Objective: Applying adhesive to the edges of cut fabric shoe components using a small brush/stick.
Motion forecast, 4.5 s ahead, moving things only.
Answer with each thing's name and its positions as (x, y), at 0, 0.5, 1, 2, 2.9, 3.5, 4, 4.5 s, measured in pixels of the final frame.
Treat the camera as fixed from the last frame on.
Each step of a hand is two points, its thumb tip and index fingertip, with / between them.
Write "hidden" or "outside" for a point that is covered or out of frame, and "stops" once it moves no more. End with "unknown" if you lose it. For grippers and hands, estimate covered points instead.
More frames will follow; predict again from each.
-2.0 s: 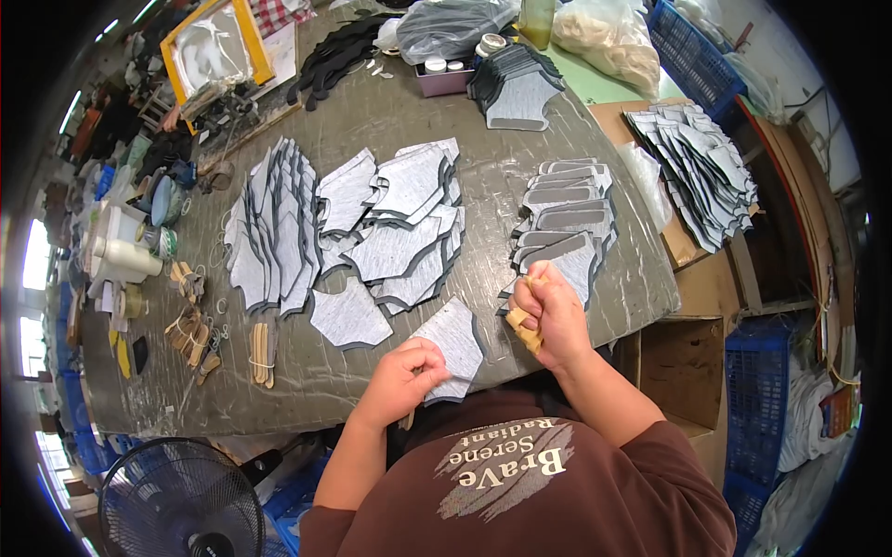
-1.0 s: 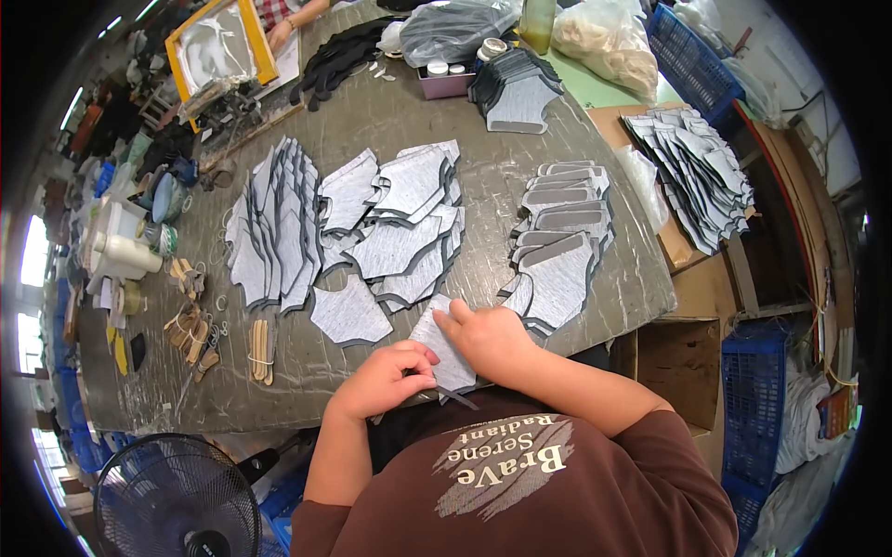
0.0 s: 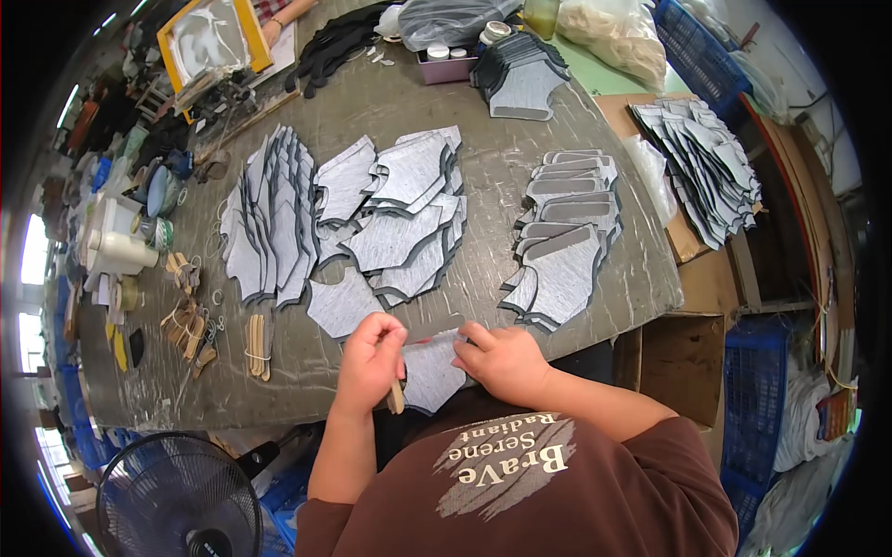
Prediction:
grey fabric shoe piece: (431, 373) (436, 373) (429, 367) (428, 370) (430, 370) (437, 371) (555, 264) (556, 263)
grey fabric shoe piece: (343, 304) (343, 304) (343, 304) (343, 304) (343, 304) (343, 304) (368, 333) (435, 357)
dark grey adhesive strip: (433, 331) (462, 319) (420, 332) (418, 337) (425, 337) (436, 340) (549, 232) (553, 234)
small bunch of tan-backed strips: (396, 395) (382, 397) (368, 398) (377, 393) (385, 404) hidden hidden hidden
left hand: (400, 330)/(400, 336) (428, 318)/(421, 320) (386, 329)/(387, 337) (379, 331)/(381, 340) (397, 342)/(398, 348) (405, 349)/(401, 350) (382, 352)/(356, 344) (410, 387)/(397, 368)
right hand: (459, 367)/(469, 356) (459, 368)/(471, 358) (460, 368)/(468, 357) (459, 367)/(465, 356) (457, 365)/(465, 354) (462, 353)/(468, 332) (589, 246)/(588, 236) (461, 369)/(452, 360)

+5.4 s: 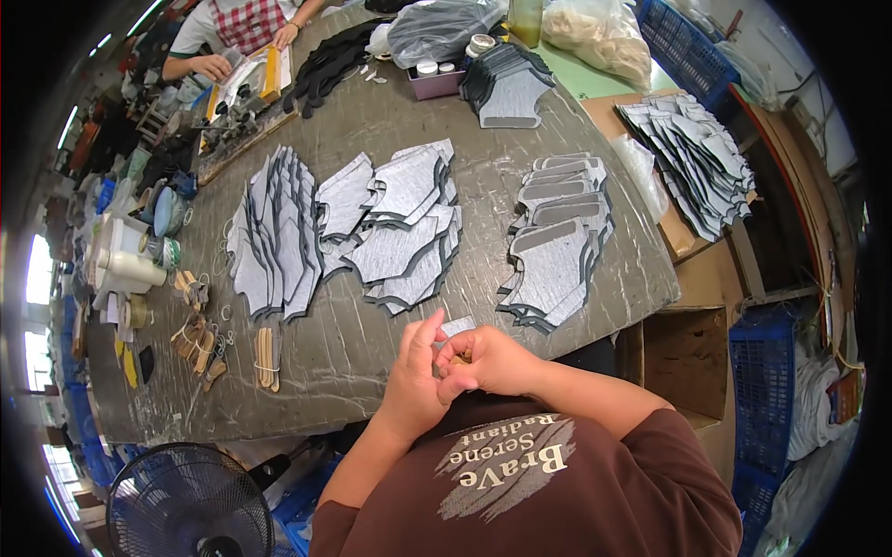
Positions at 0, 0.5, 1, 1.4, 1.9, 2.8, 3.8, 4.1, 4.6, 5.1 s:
grey fabric shoe piece: (457, 330) (457, 330) (457, 330) (457, 330) (457, 330) (436, 366) (454, 364) (548, 274) (543, 280) (543, 280)
stack of grey fabric shoe pieces: (411, 184) (411, 184) (411, 184) (411, 184) (411, 184) (411, 184) (411, 184) (411, 184) (420, 167) (366, 174)
dark grey adhesive strip: hidden hidden hidden (423, 365) (461, 382) (436, 337) (452, 335) (547, 248) stops
small bunch of tan-backed strips: hidden (417, 365) (424, 366) hidden hidden (385, 401) (405, 398) hidden hidden hidden
bunch of tan backing papers: (459, 361) (459, 355) (459, 358) (456, 358) (485, 385) hidden (503, 331) hidden hidden hidden
left hand: (477, 389)/(436, 313) (414, 369)/(423, 310) (450, 384)/(429, 311) (441, 389)/(424, 306) (443, 365)/(442, 349) (404, 341)/(403, 345) (418, 335)/(407, 339) (415, 253)/(394, 227) (434, 190)/(420, 179) (352, 152)/(328, 129)
right hand: (441, 374)/(443, 378) (436, 368)/(433, 371) (437, 372)/(439, 375) (433, 372)/(430, 373) (448, 345)/(452, 358) (473, 368)/(466, 355) (482, 338)/(476, 317) (580, 253)/(577, 232) (549, 326)/(544, 313) (532, 331)/(529, 318)

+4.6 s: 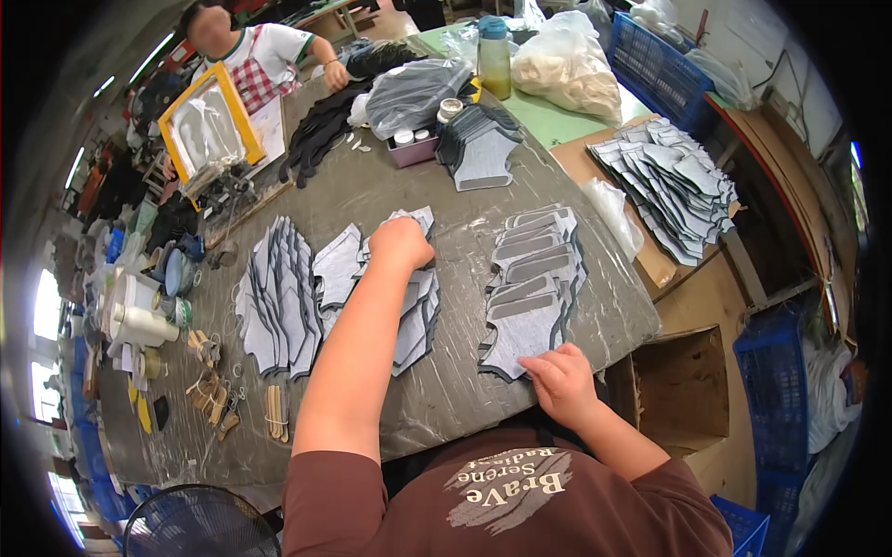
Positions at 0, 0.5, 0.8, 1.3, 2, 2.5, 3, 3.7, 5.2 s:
grey fabric shoe piece: (525, 324) (525, 324) (525, 324) (525, 324) (525, 324) (525, 324) (506, 299) (494, 321) (494, 321)
stack of grey fabric shoe pieces: (404, 234) (356, 246) (295, 251) (308, 301) (427, 376) stops
grey fabric shoe piece: hidden hidden hidden hidden (416, 376) (424, 407) stops
dark grey adhesive strip: (523, 304) (523, 304) (523, 304) (523, 304) (523, 304) (523, 304) (507, 273) (501, 298) (501, 298)
dark grey adhesive strip: hidden hidden hidden hidden hidden hidden hidden (428, 406) (407, 381)
small bunch of tan-backed strips: hidden hidden hidden (335, 350) (373, 416) (402, 460) (388, 412) hidden (367, 423)
left hand: (419, 253)/(407, 243) (340, 226)/(318, 204) (280, 250)/(253, 230) (275, 301)/(251, 282) (406, 396)/(375, 369) (398, 443)/(400, 417) (406, 411)/(402, 393) (438, 421)/(426, 376) (385, 401)/(381, 402)
right hand: (531, 374)/(522, 363) (516, 379)/(509, 369) (491, 385)/(488, 371) (387, 363)/(400, 345) (639, 328)/(628, 337) (582, 354)/(602, 307) (498, 358)/(485, 321) (438, 403)/(436, 399) (486, 355)/(492, 357)

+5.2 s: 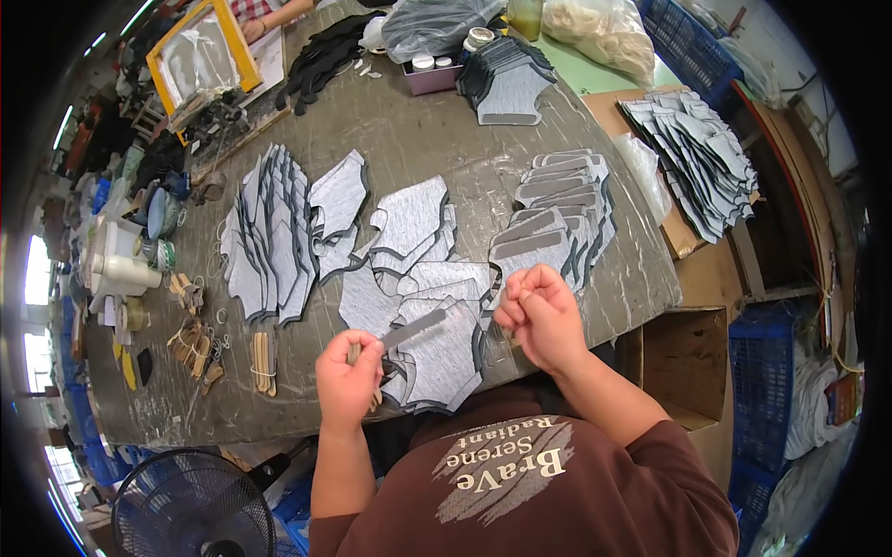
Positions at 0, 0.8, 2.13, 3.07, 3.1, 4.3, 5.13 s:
grey fabric shoe piece: (438, 362) (438, 362) (466, 356) (554, 276) (552, 277) (552, 287) (552, 287)
dark grey adhesive strip: (413, 329) (433, 325) (459, 321) (550, 244) (548, 245) (552, 257) (552, 257)
dark grey adhesive strip: hidden hidden hidden hidden hidden (435, 359) (427, 319)
small bunch of tan-backed strips: (365, 376) (384, 393) hidden hidden hidden hidden (386, 392)
left hand: (387, 351)/(382, 352) (402, 340)/(403, 340) (413, 349)/(409, 329) (395, 347)/(379, 331) (396, 347)/(375, 326) (420, 365)/(419, 358) (394, 331)/(395, 330)
right hand: (505, 306)/(514, 309) (467, 361)/(463, 348) (495, 310)/(500, 305) (586, 231)/(590, 219) (574, 238)/(577, 225) (456, 337)/(456, 343) (456, 353)/(451, 337)

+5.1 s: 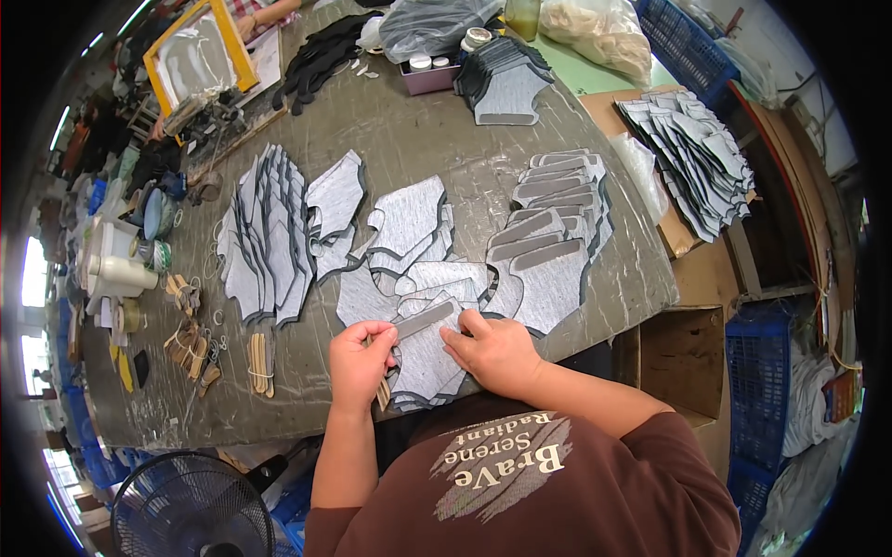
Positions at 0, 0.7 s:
right hand: (453, 352)/(449, 337) (446, 335)/(440, 322)

